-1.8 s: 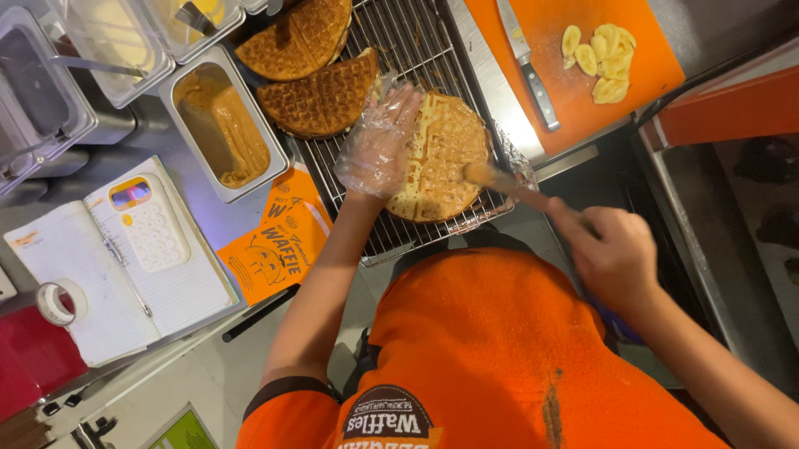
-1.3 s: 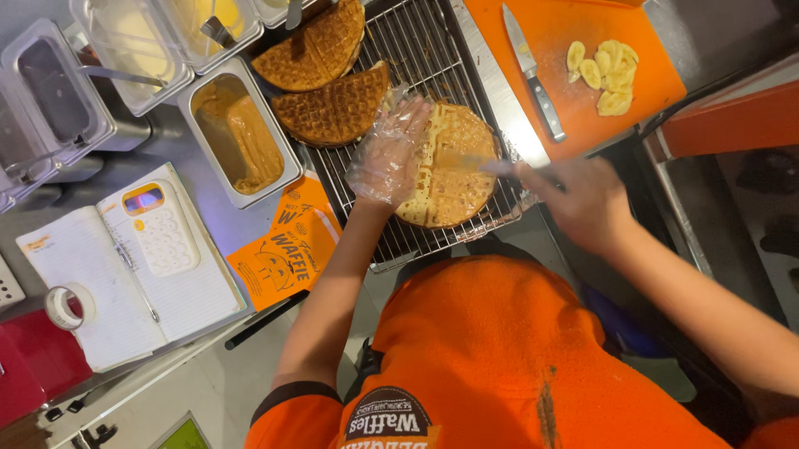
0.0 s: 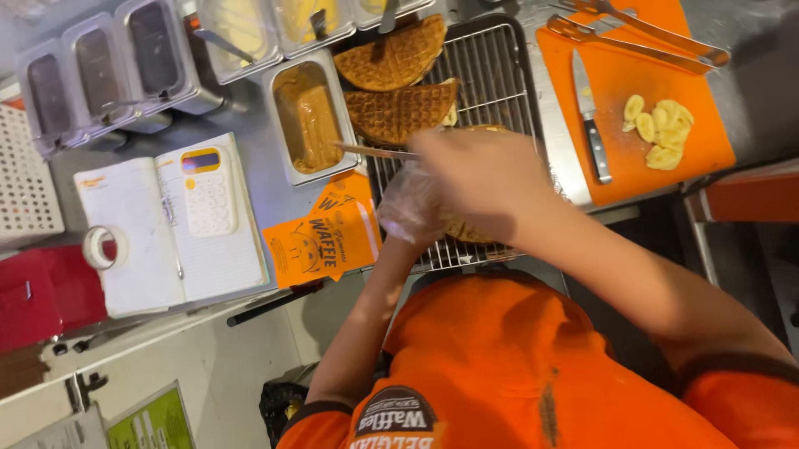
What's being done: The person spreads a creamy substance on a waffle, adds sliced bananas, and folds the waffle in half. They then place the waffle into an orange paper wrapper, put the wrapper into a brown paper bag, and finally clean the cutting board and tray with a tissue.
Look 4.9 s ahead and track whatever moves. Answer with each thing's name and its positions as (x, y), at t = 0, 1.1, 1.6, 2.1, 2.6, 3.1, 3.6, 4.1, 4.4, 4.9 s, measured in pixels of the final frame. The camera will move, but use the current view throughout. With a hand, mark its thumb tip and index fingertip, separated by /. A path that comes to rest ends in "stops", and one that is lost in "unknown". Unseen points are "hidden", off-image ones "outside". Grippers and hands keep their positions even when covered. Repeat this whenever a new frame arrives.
metal spreading spatula: (385, 152) (326, 171) stops
black-handled kitchen knife: (589, 117) (589, 117) (589, 117) (615, 202) (647, 191) (649, 211) (653, 208) (638, 207) (645, 196) (637, 178)
metal tongs: (637, 37) (648, 30) (628, 14) (638, 5) stops
left hand: (447, 192)/(456, 168) (561, 103)/(569, 94) (538, 98)/(537, 91) (551, 104)/(556, 96) (628, 135)/(629, 112) (616, 112)/(626, 98) (653, 106)/(645, 92) (510, 130)/(500, 126) (534, 108)/(531, 99) (579, 112)/(631, 101)
right hand: (437, 178)/(437, 159) (641, 85)/(658, 71) (630, 53)/(651, 17) (603, 235)/(597, 227) (628, 225)/(622, 208) (638, 243)/(620, 231) (640, 242)/(626, 232) (632, 243)/(616, 231) (633, 232)/(621, 216) (629, 212)/(615, 197)

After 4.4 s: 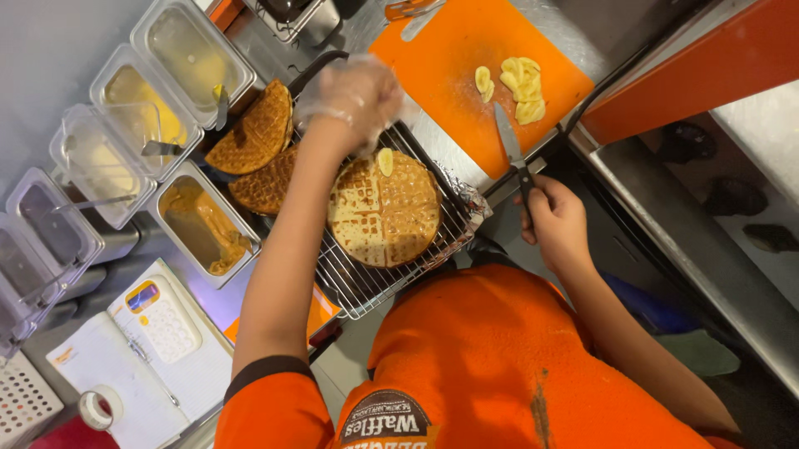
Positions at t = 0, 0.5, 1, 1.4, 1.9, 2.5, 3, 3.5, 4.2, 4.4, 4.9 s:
black-handled kitchen knife: (517, 162) (502, 149) (461, 202) (465, 211) (461, 211) (462, 221) (568, 210) (561, 174) (477, 212) (460, 205) (446, 200)
banana slices: (522, 87) (522, 87) (522, 87) (522, 87) (522, 87) (522, 87) (522, 87) (526, 80) (509, 77) stops
left hand: (393, 119)/(390, 110) (444, 102)/(485, 74) (396, 138)/(380, 110) (397, 161)/(372, 114) (425, 171)/(391, 113) (428, 174)/(392, 116) (463, 121)/(458, 102) (529, 127)/(541, 105) (387, 175)/(383, 176) (393, 172)/(380, 187) (355, 189)/(362, 200)
right hand: (532, 193)/(518, 181) (520, 176)/(506, 166) (492, 219)/(477, 208) (496, 230)/(479, 221) (489, 230)/(473, 221) (491, 241)/(472, 231) (579, 239)/(563, 230) (579, 207)/(564, 194) (518, 228)/(500, 217) (499, 219)/(485, 206) (475, 212)/(467, 193)

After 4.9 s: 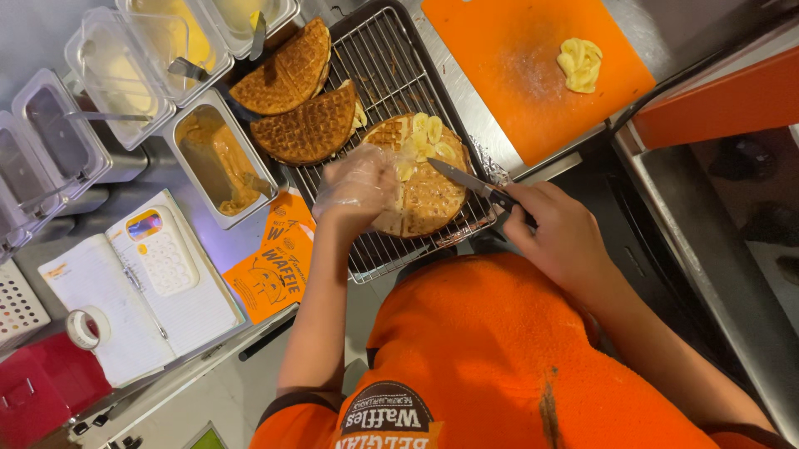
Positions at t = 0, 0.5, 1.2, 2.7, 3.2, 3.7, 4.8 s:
black-handled kitchen knife: (487, 191) (482, 183) (484, 190) (626, 159) (593, 178) (525, 216) (527, 225)
banana slices: (579, 65) (579, 65) (579, 65) (574, 51) (503, 132) (454, 178) (449, 183)
left hand: (387, 162)/(392, 174) (413, 176)/(407, 171) (402, 142)/(393, 154) (578, 45)/(577, 27) (499, 127)/(498, 116) (457, 167)/(453, 159) (451, 176)/(458, 168)
right hand: (513, 208)/(508, 186) (505, 204)/(502, 179) (508, 213)/(503, 186) (643, 199)/(625, 176) (624, 217)/(600, 201) (562, 238)/(549, 219) (557, 244)/(547, 224)

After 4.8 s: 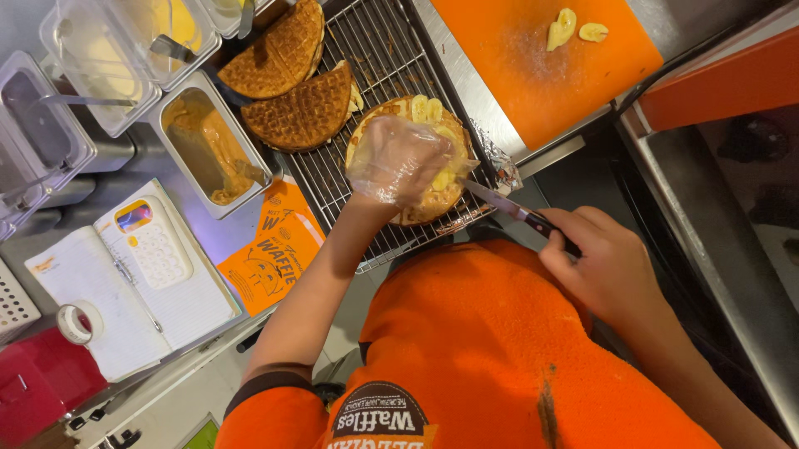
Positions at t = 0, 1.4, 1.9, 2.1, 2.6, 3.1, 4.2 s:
black-handled kitchen knife: (519, 213) (476, 228) (614, 124) (606, 103) (604, 140) (570, 198) (538, 197)
left hand: (442, 161)/(449, 152) (391, 190)/(391, 199) (519, 49)/(513, 37) (583, 38)/(568, 16) (521, 64)/(515, 55) (473, 190)/(481, 177) (425, 143)/(422, 139)
right hand: (551, 234)/(541, 212) (516, 251)/(502, 225) (635, 153)/(623, 135) (626, 132)/(614, 112) (635, 176)/(615, 157) (606, 218)/(587, 201) (582, 216)/(560, 193)

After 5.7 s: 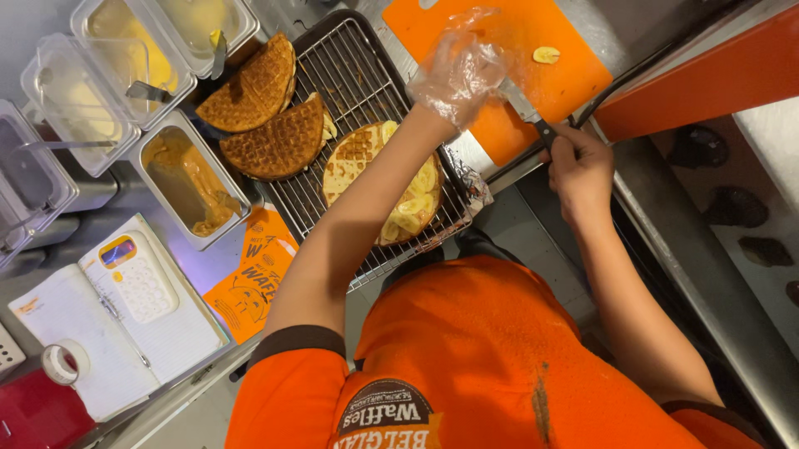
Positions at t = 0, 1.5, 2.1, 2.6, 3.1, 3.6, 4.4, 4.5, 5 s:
round golden waffle: (385, 183) (385, 183) (385, 183) (385, 183) (353, 191) (368, 186) (410, 162) (410, 156) (353, 160)
black-handled kitchen knife: (533, 118) (575, 123) (498, 186) (500, 192) (453, 162) (447, 186) (516, 125) (510, 103) (492, 72)
left hand: (502, 74)/(505, 59) (437, 98)/(439, 94) (366, 133)/(364, 122) (395, 172)/(398, 171) (361, 207)/(313, 194) (350, 188)/(340, 175) (454, 215)/(422, 166) (457, 199)/(424, 160) (402, 182)/(392, 150)
right hand: (559, 140)/(544, 124) (596, 154)/(590, 133) (531, 204)/(513, 188) (521, 211)/(509, 192) (470, 187)/(457, 161) (466, 209)/(450, 181) (527, 152)/(522, 126) (518, 134)/(514, 104) (503, 121)/(492, 82)

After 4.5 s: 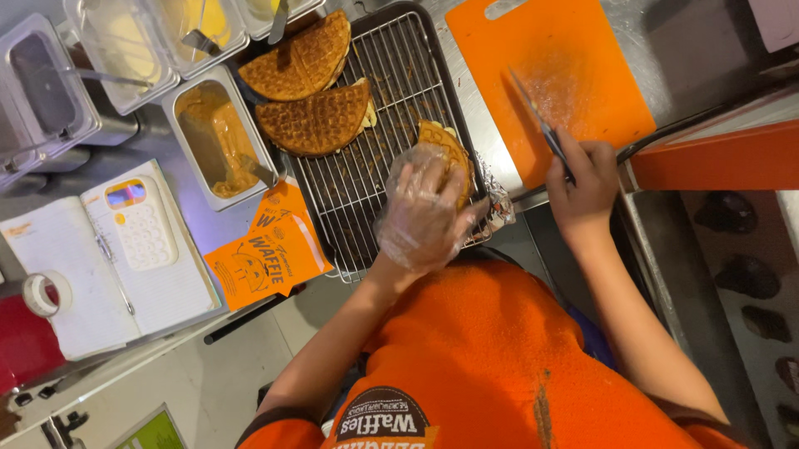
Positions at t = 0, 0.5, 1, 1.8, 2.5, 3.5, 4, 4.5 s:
round golden waffle: (444, 160) (386, 152) (366, 160) stops
metal spreading spatula: (258, 170) (258, 170) (258, 170) (258, 170) (258, 170) (258, 170) (217, 198) (207, 222)
black-handled kitchen knife: (546, 127) (534, 94) (524, 88) stops
clear plastic lid: (150, 22) hidden hidden hidden hidden (88, 90) (74, 118) (58, 151)
left hand: (486, 212)/(458, 167) (436, 184)/(433, 151) (335, 269)/(438, 232) (420, 312)/(434, 293) (452, 267)/(449, 258) (91, 67)/(88, 61) unknown
right hand: (556, 159)/(560, 129) (545, 144)/(543, 103) (469, 255)/(462, 239) (470, 322)/(467, 290) (455, 236)/(468, 234) (236, 202)/(233, 186) (172, 249)/(153, 223) (173, 256)/(164, 239)

